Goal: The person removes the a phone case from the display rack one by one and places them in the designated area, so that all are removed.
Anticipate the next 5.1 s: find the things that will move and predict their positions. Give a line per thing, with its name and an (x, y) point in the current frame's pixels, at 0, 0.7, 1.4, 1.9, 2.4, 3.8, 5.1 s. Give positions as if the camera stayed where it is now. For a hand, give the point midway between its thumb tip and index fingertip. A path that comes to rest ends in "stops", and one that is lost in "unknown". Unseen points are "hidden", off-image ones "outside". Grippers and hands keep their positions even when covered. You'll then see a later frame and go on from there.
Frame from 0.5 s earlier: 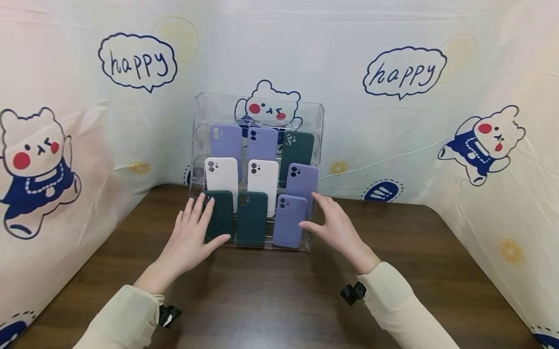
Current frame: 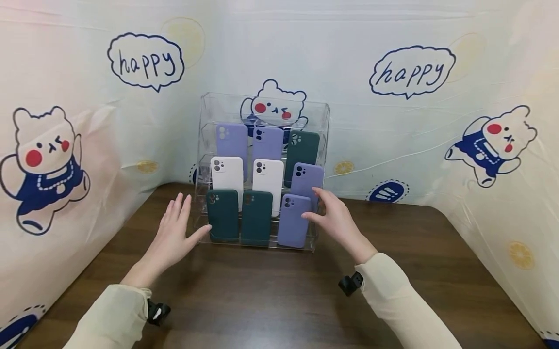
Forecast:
purple phone case: (293, 221) (293, 221) (294, 221) (294, 222) (295, 219) (223, 269) (207, 291)
left hand: (190, 211) (185, 214) (188, 220) stops
right hand: (299, 202) (297, 200) (297, 203) (298, 204) (299, 200) (232, 236) (217, 262)

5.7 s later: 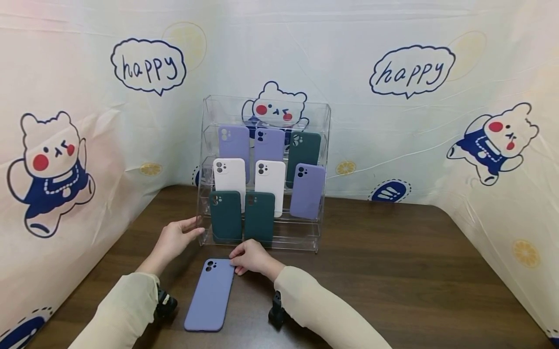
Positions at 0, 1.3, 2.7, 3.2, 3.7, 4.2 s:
dark green phone case: (259, 219) (259, 219) (258, 221) (260, 219) (259, 212) (256, 257)
right hand: (220, 264) (258, 197) (261, 202) (264, 202) (267, 194) (263, 228)

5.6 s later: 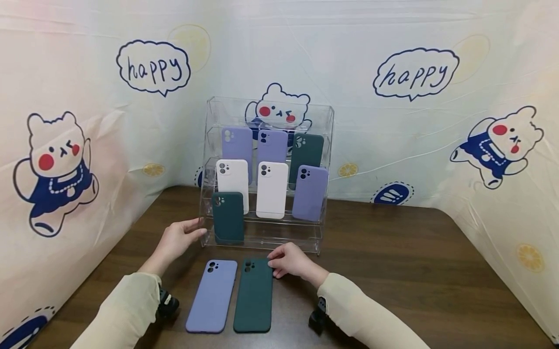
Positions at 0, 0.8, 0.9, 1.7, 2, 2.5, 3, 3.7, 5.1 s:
dark green phone case: (228, 218) (228, 218) (228, 218) (228, 218) (228, 218) (228, 218) (229, 218) (228, 221) (263, 245)
right hand: (259, 264) (261, 260) (261, 256) (247, 209) (241, 199) (233, 197) (229, 198) (231, 202) (273, 218)

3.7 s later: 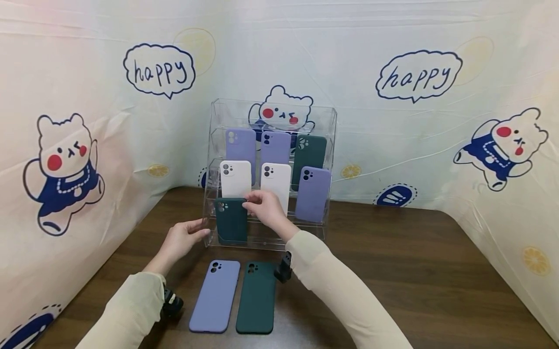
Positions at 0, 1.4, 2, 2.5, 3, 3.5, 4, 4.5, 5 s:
dark green phone case: (231, 222) (266, 246) (288, 276) (293, 293) (296, 298) stops
right hand: (234, 202) (276, 219) (294, 246) (298, 261) (299, 268) (299, 270) (301, 259) (311, 215) (320, 178)

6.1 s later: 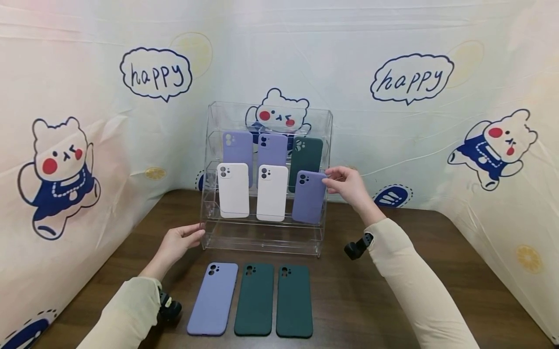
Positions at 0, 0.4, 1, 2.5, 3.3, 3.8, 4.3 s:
purple phone case: (309, 198) (308, 198) (311, 191) (326, 256) (333, 300) stops
right hand: (315, 177) (315, 178) (319, 171) (332, 227) (331, 268) (330, 272) (330, 273)

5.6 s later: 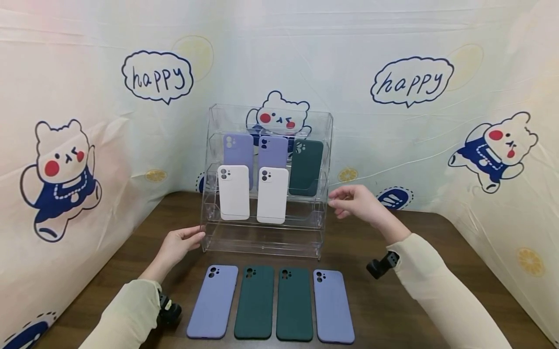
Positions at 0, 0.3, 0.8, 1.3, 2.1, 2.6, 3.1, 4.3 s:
white phone case: (273, 195) (273, 195) (273, 195) (272, 195) (272, 196) (277, 194) (290, 187) (336, 244)
right hand: (321, 202) (312, 183) (290, 170) (275, 172) (276, 175) (281, 173) (299, 166) (345, 215)

